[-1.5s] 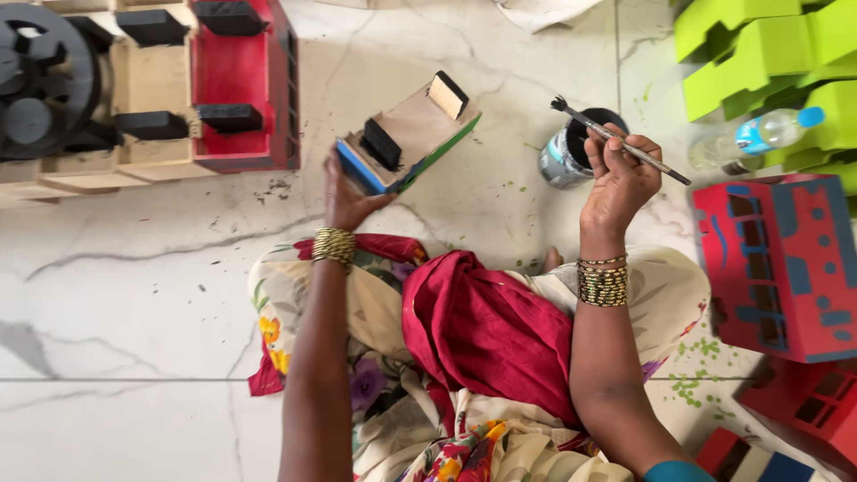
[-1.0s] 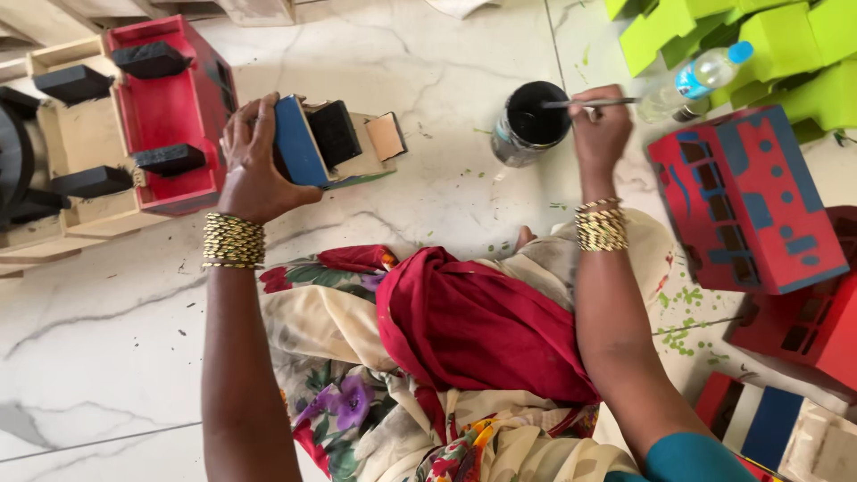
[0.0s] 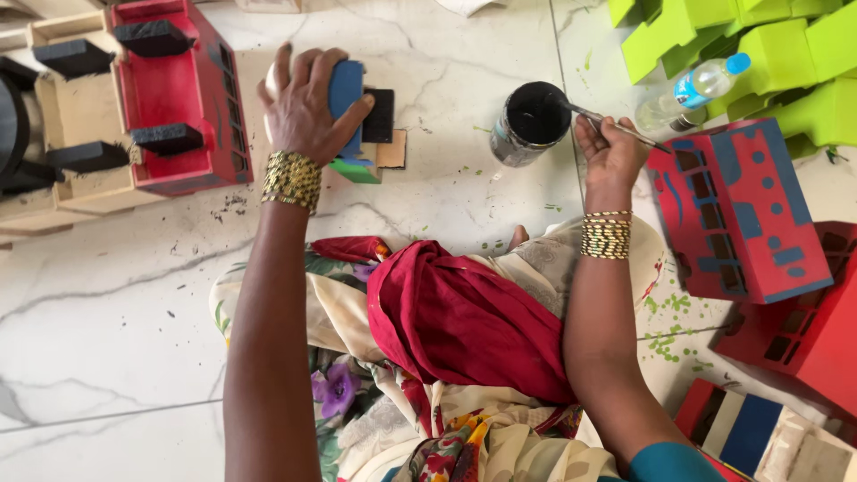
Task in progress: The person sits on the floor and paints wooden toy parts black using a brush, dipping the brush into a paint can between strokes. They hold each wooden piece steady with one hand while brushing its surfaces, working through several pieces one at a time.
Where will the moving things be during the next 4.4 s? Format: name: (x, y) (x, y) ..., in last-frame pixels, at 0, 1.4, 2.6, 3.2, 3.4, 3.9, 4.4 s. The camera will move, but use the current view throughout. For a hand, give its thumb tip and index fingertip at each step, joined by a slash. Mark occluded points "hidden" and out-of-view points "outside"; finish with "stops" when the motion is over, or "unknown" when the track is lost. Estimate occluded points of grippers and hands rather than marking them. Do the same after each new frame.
thin paintbrush: (613, 126) (422, 163) (424, 162) (418, 172) (427, 164) (425, 163) (430, 149)
left hand: (369, 104)/(340, 57) (384, 93)/(360, 56) (390, 95)/(366, 59) (387, 95)/(363, 59) (389, 94)/(365, 58) stops
right hand: (607, 118)/(623, 115) (424, 165)/(420, 162) (426, 163)/(422, 162) (421, 172)/(417, 171) (425, 168)/(421, 168) (428, 162)/(423, 163) (434, 153)/(427, 150)

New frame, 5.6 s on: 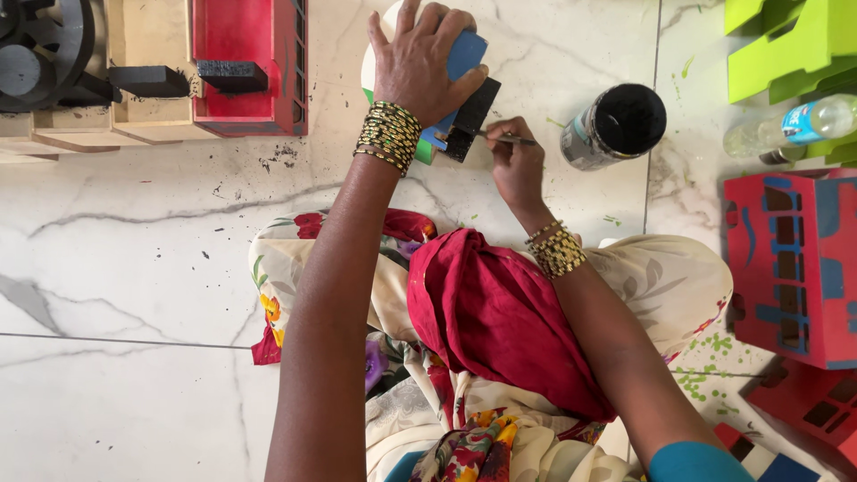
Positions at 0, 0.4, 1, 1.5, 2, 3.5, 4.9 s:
thin paintbrush: (495, 138) (477, 147) (466, 154) (482, 146) (472, 156) (498, 134) (692, 126)
right hand: (495, 140)/(494, 136) (472, 143)/(473, 147) (467, 153)/(466, 153) (473, 145)/(472, 144) (470, 154)/(469, 153) (502, 140)/(497, 136) (679, 121)/(697, 120)

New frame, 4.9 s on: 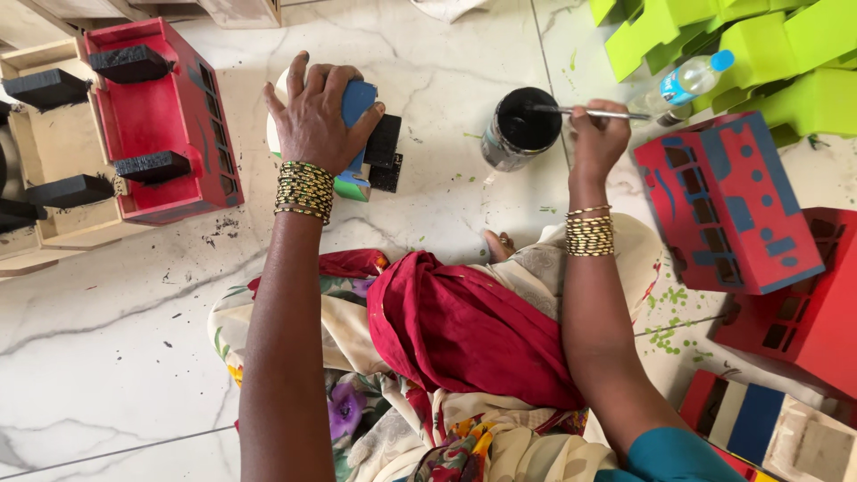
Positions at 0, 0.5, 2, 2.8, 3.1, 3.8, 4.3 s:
thin paintbrush: (587, 111) (512, 119) (431, 146) (404, 166) (409, 159) (424, 162) (435, 148)
right hand: (575, 109)/(589, 105) (508, 123)/(516, 117) (415, 148)/(419, 147) (404, 164)/(403, 163) (404, 162)/(399, 156) (418, 166)/(413, 166) (429, 152)/(430, 149)

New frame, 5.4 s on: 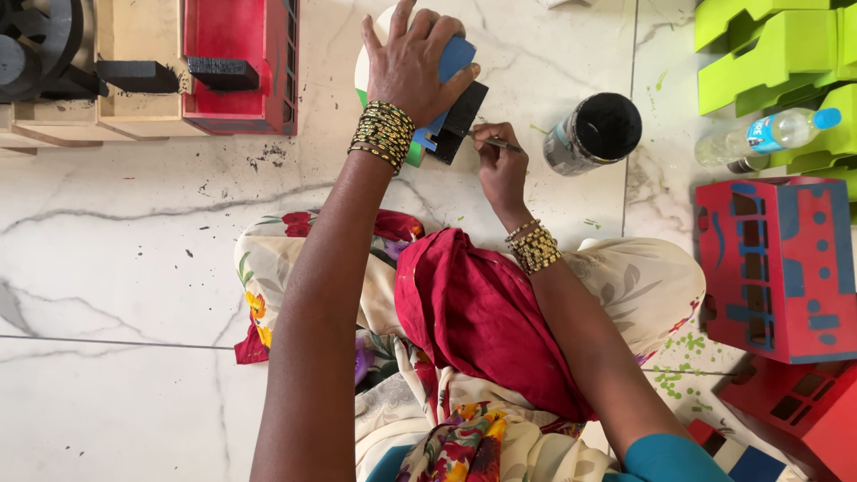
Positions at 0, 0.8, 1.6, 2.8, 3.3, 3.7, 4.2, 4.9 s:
thin paintbrush: (493, 141) (489, 145) (507, 134) (457, 172) (453, 181) (461, 176) (477, 162) (476, 158)
left hand: (473, 71)/(456, 30) (455, 40)/(442, 3) (501, 253)/(502, 252) (458, 48)/(440, 19) stops
right hand: (485, 143)/(483, 138) (483, 148)/(483, 144) (495, 133)/(503, 129) (458, 171)/(454, 170) (456, 181)/(452, 181) (459, 177)/(453, 175) (477, 159)/(477, 160) (476, 154)/(475, 156)

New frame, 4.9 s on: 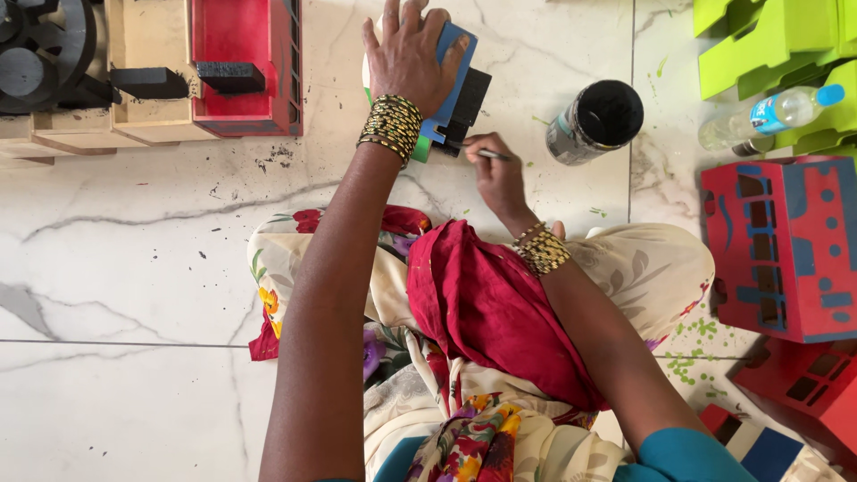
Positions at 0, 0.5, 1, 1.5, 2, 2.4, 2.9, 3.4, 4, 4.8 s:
thin paintbrush: (479, 151) (484, 146) (510, 136) (482, 139) (464, 156) (481, 140) (472, 154) (499, 137) (492, 132) (527, 153)
left hand: (459, 44)/(440, 18) (457, 45)/(438, 18) (459, 47)/(441, 20) (459, 48)/(440, 20) (459, 48)/(441, 20) (458, 47)/(440, 19) (460, 44)/(440, 15) (460, 44)/(440, 18) (458, 47)/(440, 20) (469, 60)/(433, 14)
right hand: (479, 148)/(478, 150) (481, 145)/(478, 145) (502, 137)/(500, 138) (485, 137)/(480, 135) (464, 153)/(461, 151) (471, 140)/(470, 140) (471, 152)/(468, 151) (492, 138)/(490, 138) (488, 137)/(485, 133) (514, 145)/(525, 145)

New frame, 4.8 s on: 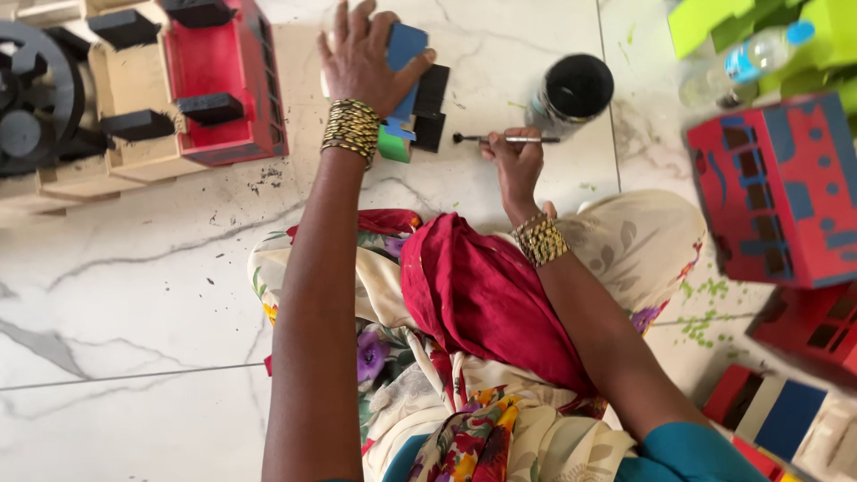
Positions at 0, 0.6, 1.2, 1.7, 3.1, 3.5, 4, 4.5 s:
thin paintbrush: (506, 139) (480, 155) (469, 158) (461, 160) (469, 157) (456, 161) (459, 161) (498, 138)
left hand: (432, 57)/(391, 19) (418, 62)/(379, 25) (432, 54)/(390, 7) (436, 52)/(393, 7) (435, 54)/(392, 8) (436, 53)/(392, 11) (436, 54)/(391, 5) (419, 59)/(369, 11)
right hand: (492, 133)/(503, 132) (468, 147)/(477, 148) (456, 153)/(466, 152) (448, 155)/(459, 154) (453, 153)/(465, 153) (437, 155)/(448, 155) (443, 154)/(454, 154) (486, 136)/(489, 135)

